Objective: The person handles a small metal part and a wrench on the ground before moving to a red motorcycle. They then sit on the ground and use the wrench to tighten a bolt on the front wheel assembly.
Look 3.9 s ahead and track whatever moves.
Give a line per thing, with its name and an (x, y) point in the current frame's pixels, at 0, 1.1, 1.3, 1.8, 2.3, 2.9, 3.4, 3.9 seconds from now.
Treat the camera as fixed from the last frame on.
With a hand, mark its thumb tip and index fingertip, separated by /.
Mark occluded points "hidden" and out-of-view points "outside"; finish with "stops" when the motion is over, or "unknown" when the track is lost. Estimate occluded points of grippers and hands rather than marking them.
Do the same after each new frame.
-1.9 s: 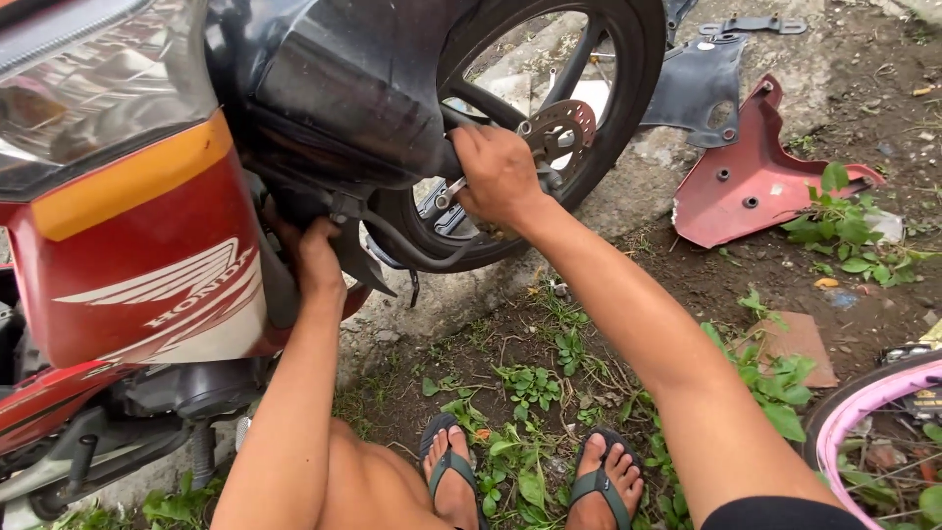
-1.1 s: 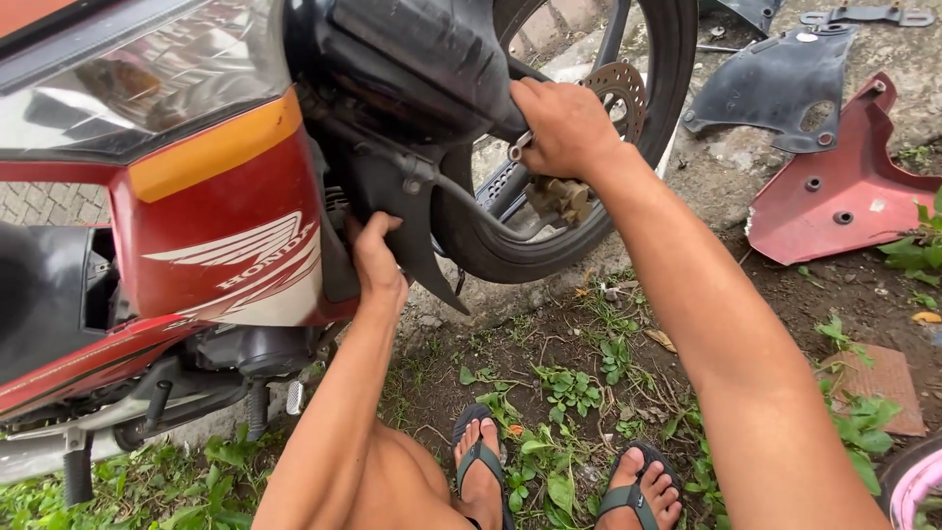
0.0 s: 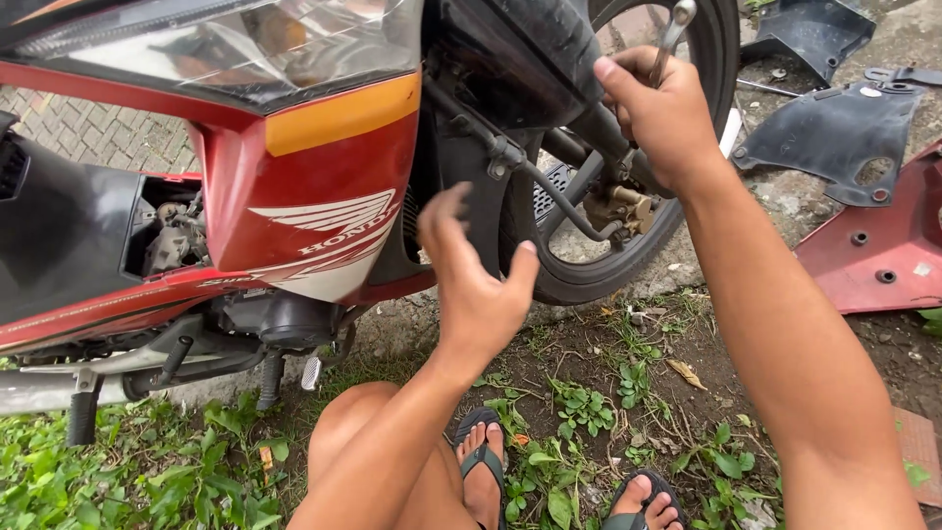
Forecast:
silver offset ring wrench: (656, 74) (653, 60) (655, 59) (653, 60) (657, 61) (558, 74) (546, 124) (574, 101)
left hand: (522, 243)/(467, 191) (526, 178)/(534, 201) (525, 184)/(534, 202) (509, 190)/(519, 198) (485, 162)/(471, 152) (474, 124)/(493, 172) (460, 103)/(469, 160) (452, 101)/(456, 160)
right hand: (598, 66)/(602, 82) (595, 58)/(605, 72) (597, 59)/(605, 71) (598, 60)/(606, 71) (602, 60)/(614, 74) (557, 72)/(555, 67) (536, 113)/(551, 134) (564, 93)/(560, 102)

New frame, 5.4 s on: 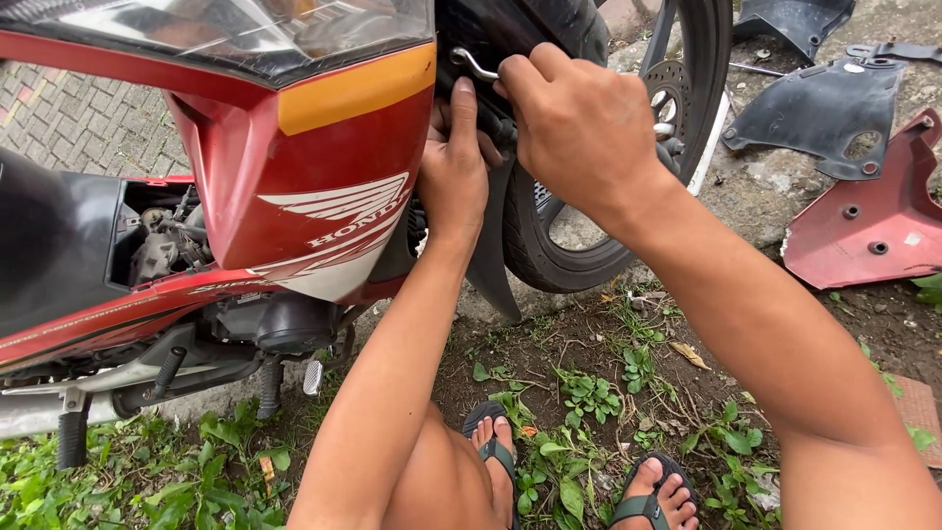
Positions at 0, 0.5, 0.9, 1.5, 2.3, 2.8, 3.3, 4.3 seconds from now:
silver offset ring wrench: (552, 97) (570, 77) (560, 84) (540, 112) (535, 94) (553, 109) (553, 92) hidden
left hand: (463, 84)/(471, 136) (465, 84)/(474, 137) (466, 84)/(468, 135) (464, 83)/(461, 146) (468, 80)/(477, 137) (468, 82)/(474, 132) (473, 80)/(486, 140) (478, 110)/(486, 138)
right hand: (510, 78)/(524, 91) (524, 73)/(532, 86) (529, 69)/(541, 81) (501, 85)/(515, 105) (505, 104)/(525, 99) (568, 157)/(540, 109) (716, 79)/(623, 141) outside/(574, 66)

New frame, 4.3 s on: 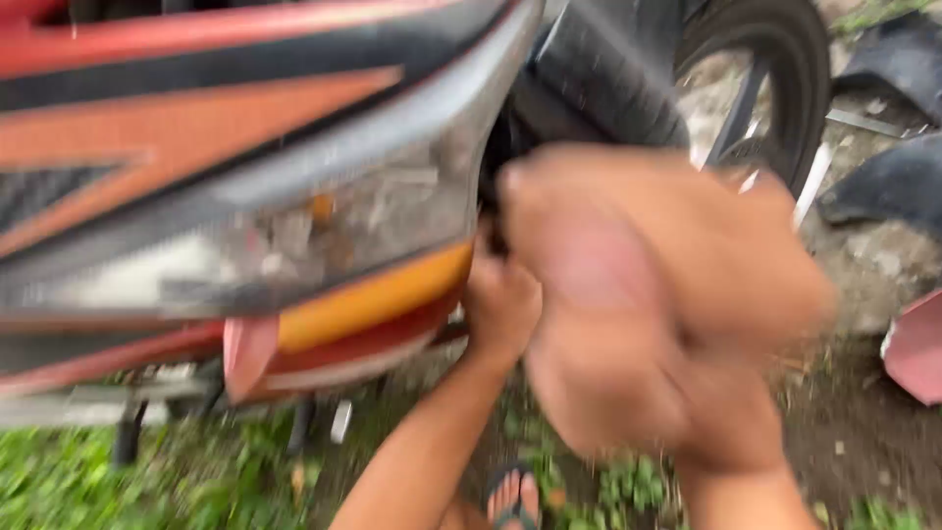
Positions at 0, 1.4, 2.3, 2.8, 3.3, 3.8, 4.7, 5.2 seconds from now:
silver offset ring wrench: hidden (657, 315) (585, 221) (677, 151) (671, 204) (663, 216) (648, 211) (606, 229)
left hand: (521, 214)/(528, 240) (558, 278)/(549, 271) (542, 298)/(515, 239) (542, 299)/(521, 246) (554, 224)/(496, 181) (524, 211)/(491, 172) (506, 192)/(500, 175) (547, 262)/(497, 225)
right hand: (635, 248)/(628, 314) (716, 373)/(691, 333) (611, 241)/(605, 239) (727, 157)/(771, 164) (736, 213)/(743, 213) (726, 218)/(731, 224) (708, 215)/(714, 221) (644, 252)/(645, 245)

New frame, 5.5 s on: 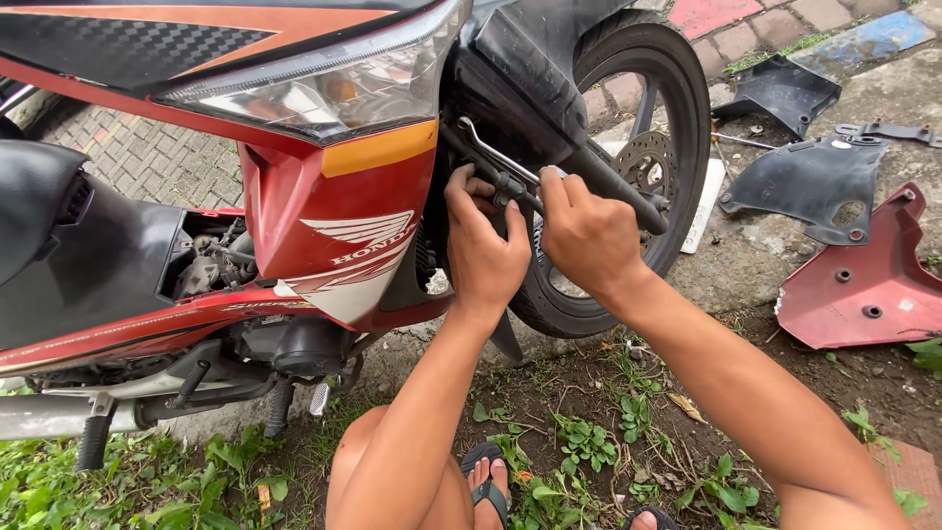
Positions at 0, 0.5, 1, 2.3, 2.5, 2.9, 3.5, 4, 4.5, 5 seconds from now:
silver offset ring wrench: (518, 169) (517, 167) (524, 166) (504, 128) (549, 146) (567, 181) (516, 171) (526, 139) (521, 167) (530, 138)
left hand: (510, 210)/(470, 170) (510, 228)/(473, 169) (514, 235)/(495, 182) (514, 232)/(496, 185) stops
right hand: (551, 190)/(548, 177) (549, 186)/(545, 176) (551, 186)/(542, 172) (496, 120)/(509, 111) (566, 146)/(582, 132) (595, 190)/(594, 182) (543, 197)/(530, 174) (580, 159)/(571, 166) (555, 191)/(542, 175) (575, 162)/(561, 153)

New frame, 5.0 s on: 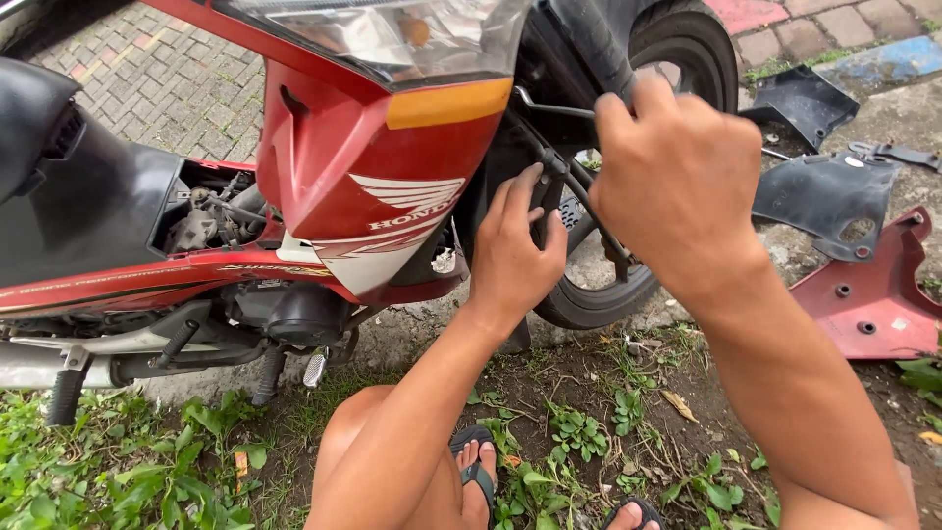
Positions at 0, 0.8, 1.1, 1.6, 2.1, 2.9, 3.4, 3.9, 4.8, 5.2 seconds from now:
silver offset ring wrench: (589, 113) (576, 147) (568, 152) (565, 148) (585, 116) (695, 100) (679, 103) stops
left hand: (554, 215)/(543, 169) (555, 214)/(543, 165) (555, 214)/(543, 166) (555, 216)/(543, 166) (555, 215)/(542, 165) (552, 215)/(542, 167) (554, 214)/(544, 166) (546, 207)/(535, 163) (561, 152)/(540, 178) (558, 151)/(533, 175)
right hand: (635, 145)/(620, 134) (598, 167)/(586, 162) (590, 178)/(582, 165) (597, 178)/(584, 158) (640, 148)/(629, 144) (638, 110)/(648, 121) (632, 111)/(645, 128) (632, 112)/(642, 134) stops

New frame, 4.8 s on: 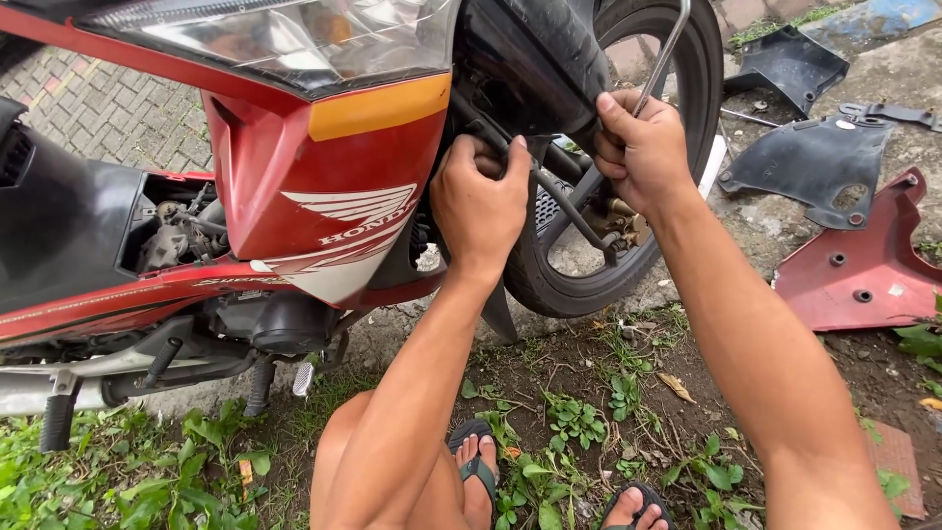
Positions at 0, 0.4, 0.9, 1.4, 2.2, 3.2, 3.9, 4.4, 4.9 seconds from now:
silver offset ring wrench: (652, 79) (646, 81) (577, 124) (527, 133) (534, 122) (575, 131) (607, 124) stops
left hand: (519, 141)/(501, 170) (517, 140)/(494, 167) (516, 177)/(479, 147) (514, 212)/(489, 129) (501, 168)/(466, 114) (494, 141)/(463, 83) (470, 92)/(462, 88) (468, 87)/(460, 79) (471, 90)/(464, 79)
right hand: (600, 96)/(610, 115) (596, 100)/(604, 115) (589, 136)/(570, 113) (564, 157)/(529, 118) (585, 143)/(572, 152) (597, 125)/(619, 146) (638, 118)/(662, 134) stops

